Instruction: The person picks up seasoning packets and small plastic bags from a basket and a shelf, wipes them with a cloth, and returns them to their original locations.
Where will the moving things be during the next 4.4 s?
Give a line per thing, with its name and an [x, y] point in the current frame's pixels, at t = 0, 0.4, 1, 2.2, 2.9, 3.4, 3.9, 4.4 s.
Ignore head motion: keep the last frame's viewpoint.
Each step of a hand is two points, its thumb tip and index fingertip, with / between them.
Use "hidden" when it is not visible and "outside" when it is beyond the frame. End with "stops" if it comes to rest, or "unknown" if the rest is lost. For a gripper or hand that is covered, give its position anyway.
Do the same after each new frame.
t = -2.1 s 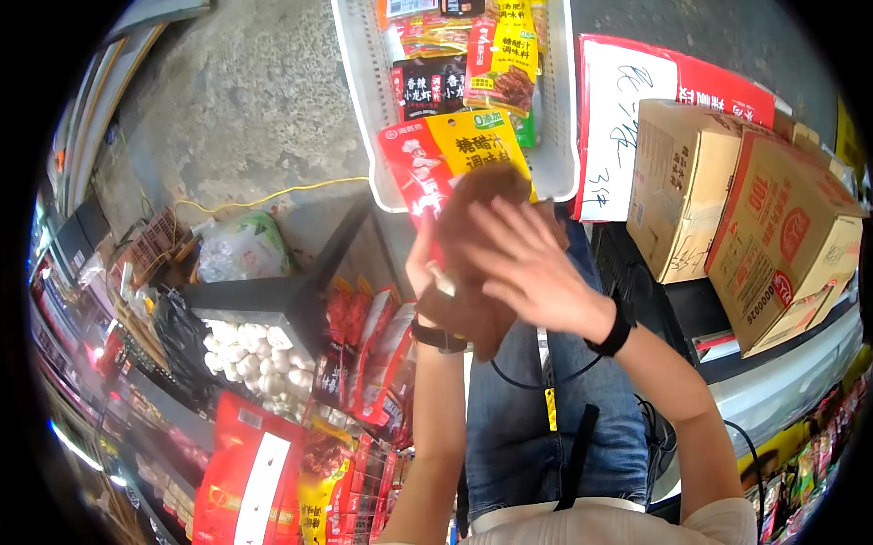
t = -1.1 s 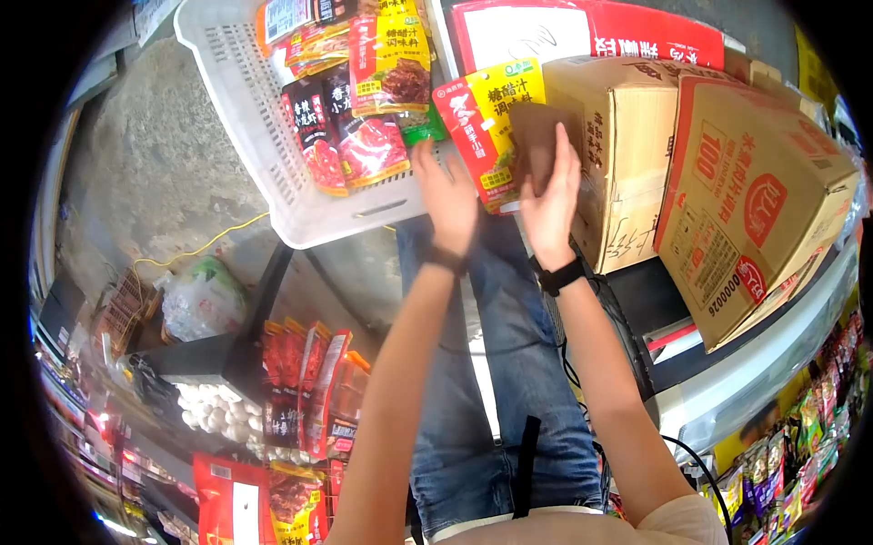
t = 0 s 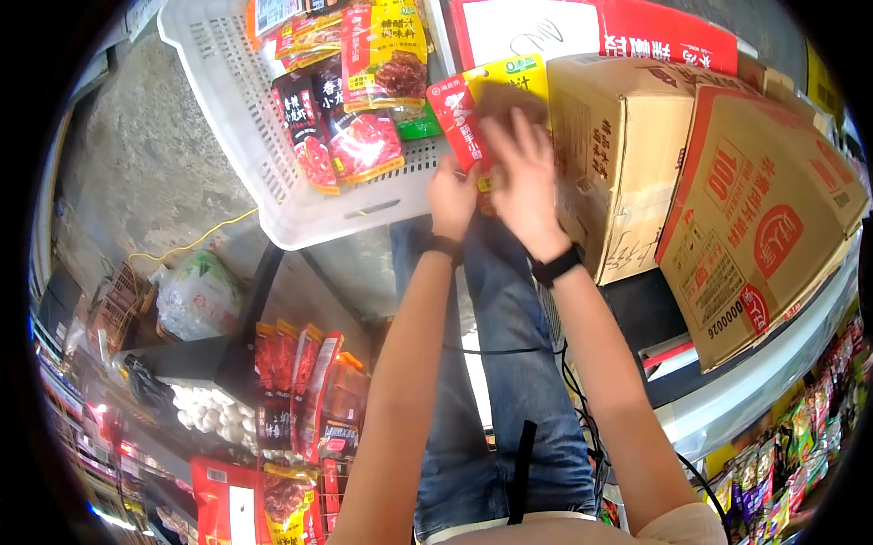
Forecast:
red and yellow seasoning packet: [491, 125] [482, 138] [476, 145] [454, 157] [503, 117] [503, 127] [497, 141] [486, 177]
brown cloth: [516, 120] [477, 83] [514, 106] [540, 240] [540, 206] [487, 129] [524, 139] [517, 150]
left hand: [468, 165]/[456, 161] [474, 167]/[468, 163] [457, 178]/[456, 168] [447, 236]/[448, 230] [514, 134]/[504, 122] [454, 139]/[452, 141] [464, 157]/[457, 167] [450, 189]/[446, 201]
right hand: [504, 173]/[489, 130] [480, 115]/[444, 86] [502, 154]/[485, 108] [544, 256]/[552, 211] [546, 241]/[550, 194] [486, 167]/[466, 135] [517, 183]/[507, 142] [521, 193]/[504, 149]

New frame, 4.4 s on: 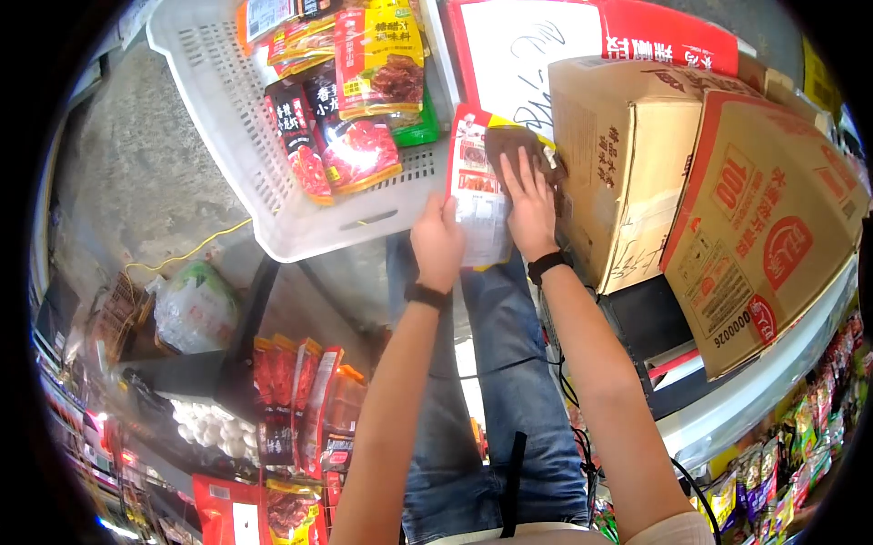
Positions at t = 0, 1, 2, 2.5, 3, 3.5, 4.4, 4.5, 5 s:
red and yellow seasoning packet: [487, 187] hidden outside outside outside outside outside outside outside
brown cloth: [518, 157] hidden hidden hidden hidden hidden hidden hidden [527, 197]
left hand: [450, 199]/[446, 212] outside outside outside outside outside outside outside outside
right hand: [522, 201]/[505, 156] outside outside outside outside outside outside outside outside

